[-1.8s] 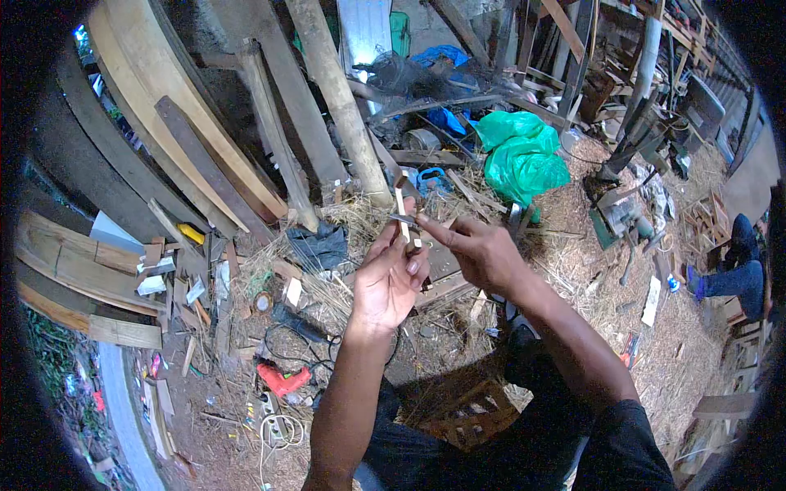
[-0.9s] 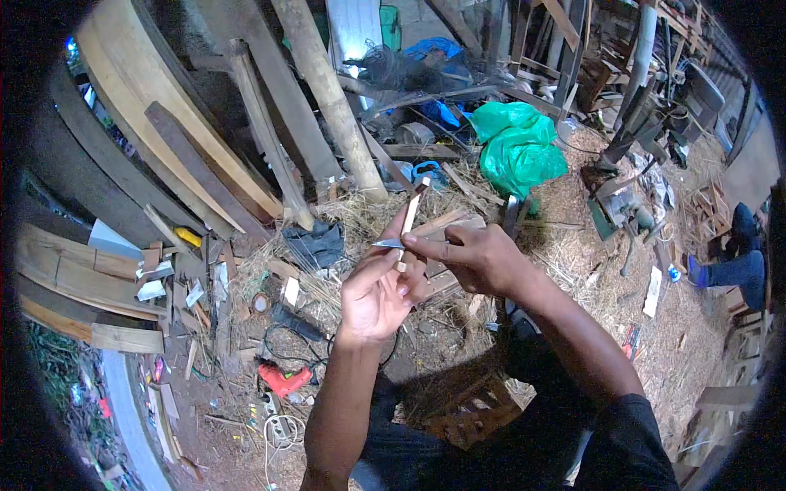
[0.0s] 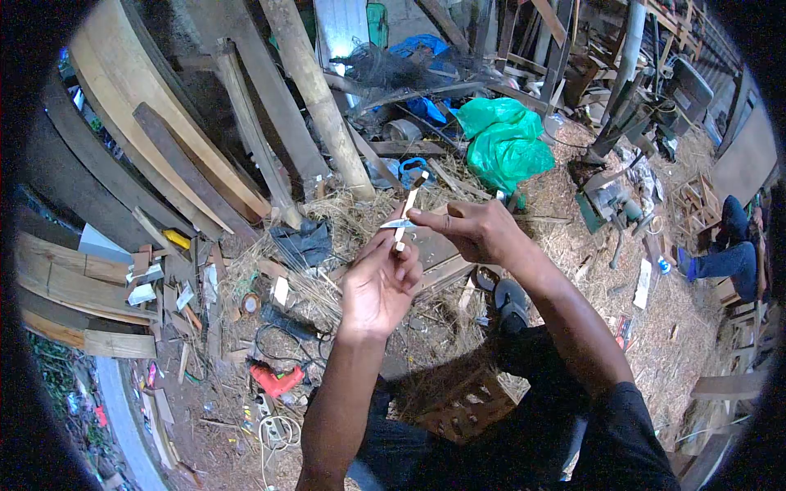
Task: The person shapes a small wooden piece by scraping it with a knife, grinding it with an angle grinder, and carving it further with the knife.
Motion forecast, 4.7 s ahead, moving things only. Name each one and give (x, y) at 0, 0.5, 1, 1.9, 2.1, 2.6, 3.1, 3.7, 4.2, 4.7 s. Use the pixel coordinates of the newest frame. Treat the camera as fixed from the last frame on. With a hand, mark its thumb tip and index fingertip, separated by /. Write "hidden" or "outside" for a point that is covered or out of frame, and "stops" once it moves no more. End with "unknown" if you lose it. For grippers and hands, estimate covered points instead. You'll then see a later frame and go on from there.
small hooked wooden piece: (408, 209) (415, 211) (407, 211) (429, 222) (428, 222) (412, 218) (425, 231) (416, 217) (389, 203) (403, 205)
carving knife: (405, 223) (419, 220) (423, 221) (427, 230) (429, 226) (406, 241) (420, 220) (433, 220) (461, 200) (470, 203)
left hand: (384, 238)/(399, 210) (394, 236)/(409, 225) (406, 232)/(419, 240) (422, 243)/(430, 262) (424, 243)/(430, 260) (414, 241)/(419, 262) (435, 264)/(431, 265) (417, 241)/(431, 252) (398, 218)/(411, 205) (394, 221)/(405, 208)
right hand: (453, 233)/(418, 217) (458, 230)/(427, 209) (438, 237)/(457, 230) (442, 221)/(449, 217) (451, 217)/(456, 214) (425, 239)/(434, 234) (441, 226)/(450, 223) (442, 225)/(455, 222) (430, 229)/(432, 225) (451, 222)/(450, 216)

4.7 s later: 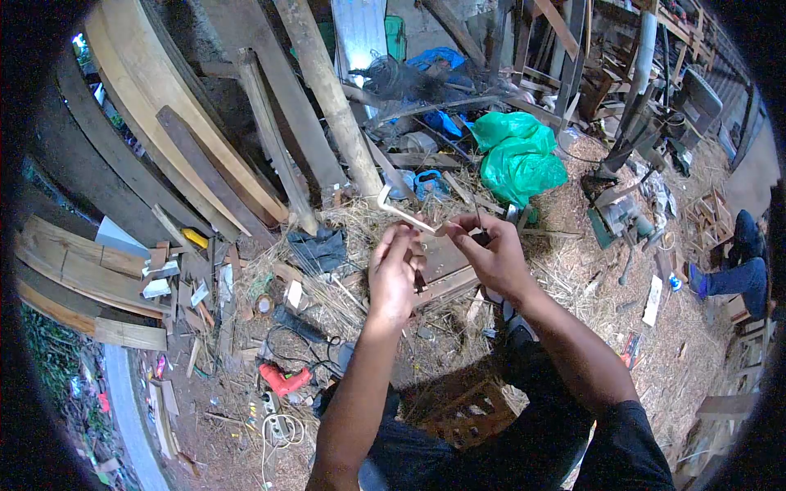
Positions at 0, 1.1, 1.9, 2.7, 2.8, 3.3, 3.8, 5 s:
small hooked wooden piece: (408, 217) (345, 244) (302, 322) (272, 330) (261, 324) (224, 271) (399, 247) (465, 260)
carving knife: (478, 216) (411, 268) stops
black angle grinder: (298, 325) (298, 325) (298, 325) (294, 318) (297, 315) (298, 254) (458, 208) (496, 227)
left hand: (400, 231)/(410, 220) (339, 256)/(336, 257) (302, 332)/(306, 331) (275, 341)/(276, 339) (265, 334)/(265, 331) (229, 285)/(233, 272) (432, 285)/(412, 247) (486, 286)/(481, 251)
right hand: (452, 234)/(452, 229) (393, 239)/(394, 234) (334, 297)/(335, 285) (289, 329)/(291, 320) (295, 326)/(298, 319) (282, 277)/(284, 267) (449, 179)/(440, 194) (499, 199)/(485, 215)

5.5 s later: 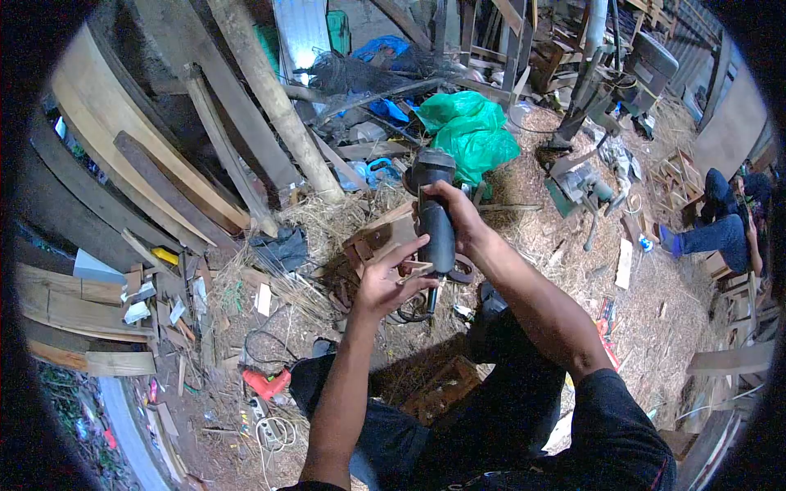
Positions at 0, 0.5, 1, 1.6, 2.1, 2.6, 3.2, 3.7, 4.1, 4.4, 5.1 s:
small hooked wooden piece: (415, 266) (421, 274) (418, 266) (413, 266) (429, 275) (336, 220) (383, 238) (399, 237) (402, 235) (402, 236) (399, 242)
black angle grinder: (435, 214) (426, 206) (435, 203) (427, 203) (421, 203) (432, 195) (458, 243) (453, 255) (450, 264) (446, 261) (437, 259)
left hand: (440, 289)/(427, 239) (438, 300)/(430, 255) (435, 291)/(425, 246) (432, 289)/(418, 245) (431, 296)/(427, 253) (338, 240)/(342, 235) (375, 245)/(371, 242) (387, 242)/(383, 240) (393, 249)/(390, 246) (391, 256)/(391, 247) (391, 260)/(393, 247)
right hand: (423, 182)/(415, 198) (413, 198)/(413, 208) (426, 177)/(420, 195) (413, 193)/(409, 198) (405, 209)/(412, 205) (413, 203)/(427, 187) (449, 260)/(457, 237) (450, 277)/(455, 255) (449, 284)/(453, 254) (442, 279)/(443, 250) (434, 279)/(438, 249)

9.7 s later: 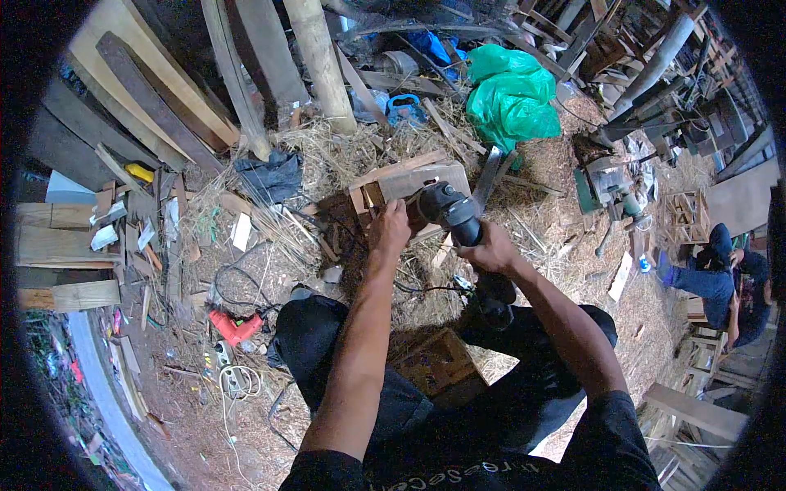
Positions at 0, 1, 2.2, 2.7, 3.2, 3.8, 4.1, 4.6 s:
small hooked wooden piece: (413, 198) (407, 200) (367, 128) (359, 143) (346, 136) (353, 145) (359, 138) (414, 176)
black angle grinder: (465, 230) (464, 229) (511, 182) (513, 183) (516, 182) (523, 177) (531, 176) (533, 180)
left hand: (399, 214)/(401, 203) (397, 209)/(397, 205) (336, 183)/(325, 172) (307, 168)/(301, 165) (290, 155)/(296, 153) (331, 147)/(339, 128) (345, 136)/(353, 119) (409, 164)/(411, 159)
right hand: (459, 254)/(465, 225) (461, 256)/(469, 225) (493, 206)/(505, 188) (494, 207)/(507, 189) (498, 206)/(509, 185) (507, 199)/(520, 179) (517, 193)/(528, 175) (520, 196)/(532, 182)

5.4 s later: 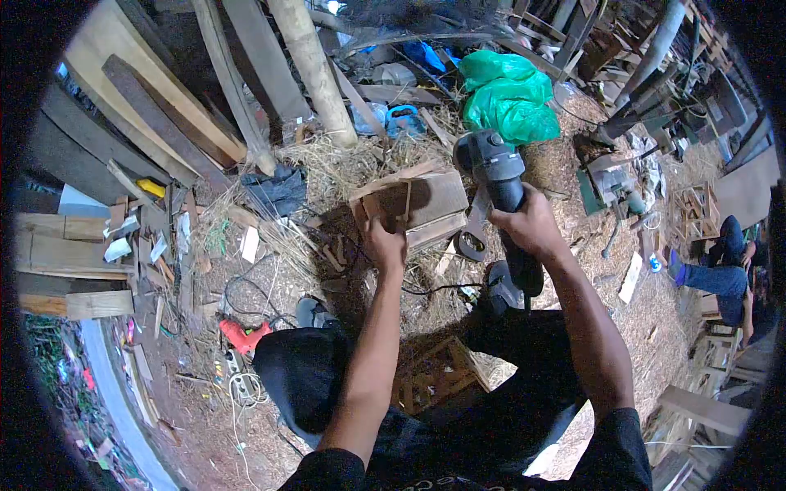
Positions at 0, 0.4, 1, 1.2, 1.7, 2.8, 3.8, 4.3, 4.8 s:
black angle grinder: (506, 194) (507, 203) (471, 229) (458, 230) (453, 229) stops
left hand: (395, 224)/(380, 218) (396, 219)/(390, 214) (394, 217)/(393, 204) stops
right hand: (492, 213)/(506, 195) (494, 222)/(506, 202) (464, 252)/(471, 226) (453, 255)/(464, 232) (450, 254)/(458, 228) (450, 253)/(459, 224) stops

